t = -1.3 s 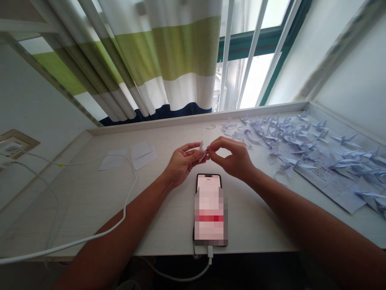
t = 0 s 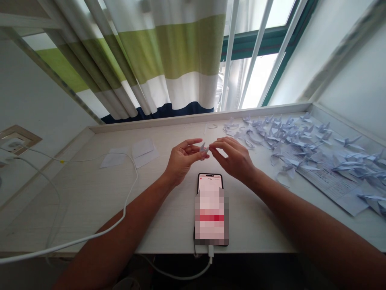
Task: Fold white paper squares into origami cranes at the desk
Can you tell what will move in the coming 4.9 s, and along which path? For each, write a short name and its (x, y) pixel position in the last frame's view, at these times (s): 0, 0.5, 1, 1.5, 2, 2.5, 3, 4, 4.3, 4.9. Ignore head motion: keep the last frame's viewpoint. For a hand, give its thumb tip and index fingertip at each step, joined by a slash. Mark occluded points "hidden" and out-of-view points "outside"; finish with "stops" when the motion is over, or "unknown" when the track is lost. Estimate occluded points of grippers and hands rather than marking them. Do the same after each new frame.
left hand: (209, 153)/(203, 140) (206, 148)/(200, 138) (205, 147)/(199, 139) (206, 147)/(200, 139) (204, 146)/(198, 141) (204, 145)/(197, 142) (208, 151)/(203, 143) (211, 153)/(204, 146) (210, 152)/(206, 148) (205, 148)/(202, 147)
right hand: (212, 150)/(208, 150) (209, 151)/(202, 152) (206, 150)/(205, 152) (206, 149)/(206, 152) (202, 149)/(204, 153) (204, 149)/(204, 151) (212, 140)/(213, 145) (210, 144)/(209, 150) (210, 141)/(209, 150) (211, 140)/(210, 150)

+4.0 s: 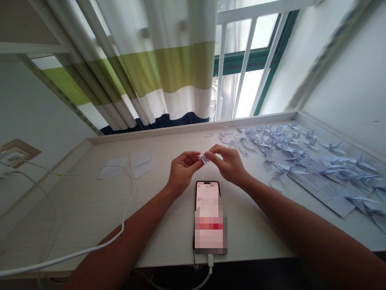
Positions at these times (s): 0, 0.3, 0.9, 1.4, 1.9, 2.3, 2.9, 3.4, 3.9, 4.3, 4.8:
white origami crane: (204, 159) (205, 158) (203, 156) (201, 154) (235, 148) (310, 140) (306, 138) hidden hidden hidden hidden
white paper square: (113, 167) (113, 167) (113, 167) (113, 167) (113, 167) (113, 167) (113, 167) (113, 167) (122, 167) (111, 153) (164, 139)
white paper square: (112, 171) (112, 171) (112, 171) (112, 171) (112, 171) (112, 171) (112, 171) (112, 171) (122, 169) (110, 154) (162, 140)
left hand: (206, 161)/(200, 154) (205, 160)/(202, 156) (201, 157)/(198, 155) (197, 151)/(195, 155) (234, 146)/(228, 153) (303, 134)/(298, 141) (284, 122)/(282, 122) (138, 148)/(139, 145) (114, 172)/(115, 171) (100, 161)/(104, 164) (146, 140)/(154, 146)
right hand: (206, 152)/(205, 159) (205, 150)/(205, 159) (206, 149)/(206, 158) (204, 155)/(203, 153) (239, 145)/(238, 151) (318, 137)/(322, 146) (344, 145)/(345, 147) (190, 134)/(186, 134) (130, 158)/(133, 153) (144, 158)/(146, 150) (168, 132)/(163, 137)

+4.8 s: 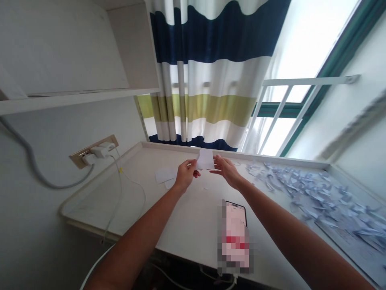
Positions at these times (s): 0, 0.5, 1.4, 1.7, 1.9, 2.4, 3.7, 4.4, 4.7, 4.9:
white paper square: (205, 160) (236, 172) (236, 176) (241, 176) (244, 173) (240, 176) (238, 173) (238, 184) (240, 183) (242, 180)
white paper square: (205, 160) (237, 172) (238, 177) (241, 176) (231, 170) (203, 163) (213, 163) stops
left hand: (198, 158)/(198, 163) (235, 166)/(231, 169) (233, 173)/(223, 178) (234, 173)/(229, 180) (224, 166)/(223, 174) (223, 166)/(223, 167) (233, 178)/(230, 170) (238, 180)/(233, 178) (238, 177)/(234, 177) (238, 177)/(234, 177)
right hand: (214, 156)/(207, 158) (249, 170)/(246, 170) (251, 176)/(246, 178) (253, 173)/(249, 172) (259, 172)/(255, 173) (253, 174)/(252, 178) (250, 178)/(248, 171) (245, 182)/(244, 178) (245, 185)/(244, 174) (251, 178)/(251, 169)

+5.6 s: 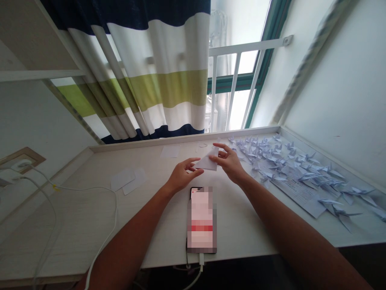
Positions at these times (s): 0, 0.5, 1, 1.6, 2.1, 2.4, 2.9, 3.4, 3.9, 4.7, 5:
white paper square: (208, 160) (200, 158) (201, 162) (195, 161) (196, 160) (195, 159) (196, 156) (204, 161) (204, 160) (207, 157) (207, 157)
left hand: (204, 170)/(201, 159) (192, 154)/(195, 158) (196, 157)/(197, 164) (189, 153)/(197, 158) (198, 160)/(199, 162) (201, 165)/(200, 162) (198, 162)/(197, 159) (204, 165)/(201, 168) (207, 168)/(205, 169) (209, 170)/(208, 174) (210, 168)/(209, 173)
right hand: (209, 156)/(212, 145) (208, 157)/(211, 144) (208, 156)/(207, 155) (200, 170)/(193, 166) (201, 164)/(200, 164) (202, 161)/(202, 166) (202, 164)/(202, 164) (201, 163)/(200, 163) (205, 159)/(202, 157) (206, 157)/(206, 154) (206, 156)/(208, 152)

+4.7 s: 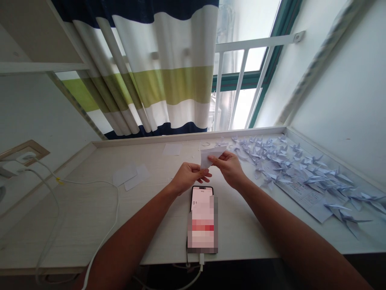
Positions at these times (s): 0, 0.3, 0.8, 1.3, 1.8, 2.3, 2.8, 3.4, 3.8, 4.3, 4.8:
white paper square: (210, 156) (210, 156) (208, 157) (207, 156) (211, 154) (208, 152) (204, 165) (203, 159) (204, 163) (204, 161) (207, 164)
left hand: (212, 169)/(210, 173) (213, 168)/(211, 172) (211, 164)/(211, 168) (210, 164)/(210, 171) (210, 167)/(208, 172) (205, 163)/(206, 161) (189, 164)/(201, 160) (199, 159)/(200, 163) (198, 158)/(195, 157) (191, 150)/(197, 161) (199, 157)/(200, 161)
right hand: (209, 156)/(209, 153) (210, 154)/(211, 151) (208, 155)/(209, 154) (220, 145)/(212, 157) (224, 143)/(218, 155) (212, 154)/(211, 155) (216, 162)/(207, 160) (208, 160)/(207, 158) (204, 168)/(203, 166) stops

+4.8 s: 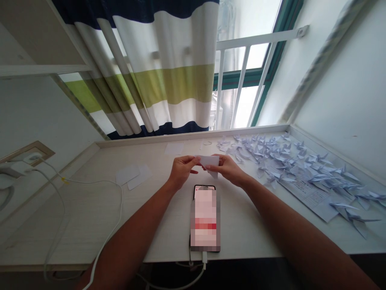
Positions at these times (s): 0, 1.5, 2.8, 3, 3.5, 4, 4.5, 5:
white paper square: (209, 163) (210, 161) (214, 175) (214, 173) stops
left hand: (201, 156)/(202, 160) (194, 150)/(200, 151) (212, 171)/(207, 179) (213, 168)/(211, 175) (212, 168)/(211, 176) (211, 170)/(210, 178) (213, 169)/(212, 177) (213, 168)/(213, 176)
right hand: (205, 167)/(204, 164) (209, 157)/(207, 157) (210, 155)/(209, 159) (211, 152)/(208, 157) (210, 156)/(209, 158) (211, 158)/(210, 160) (215, 151)/(213, 156) (214, 150)/(213, 158)

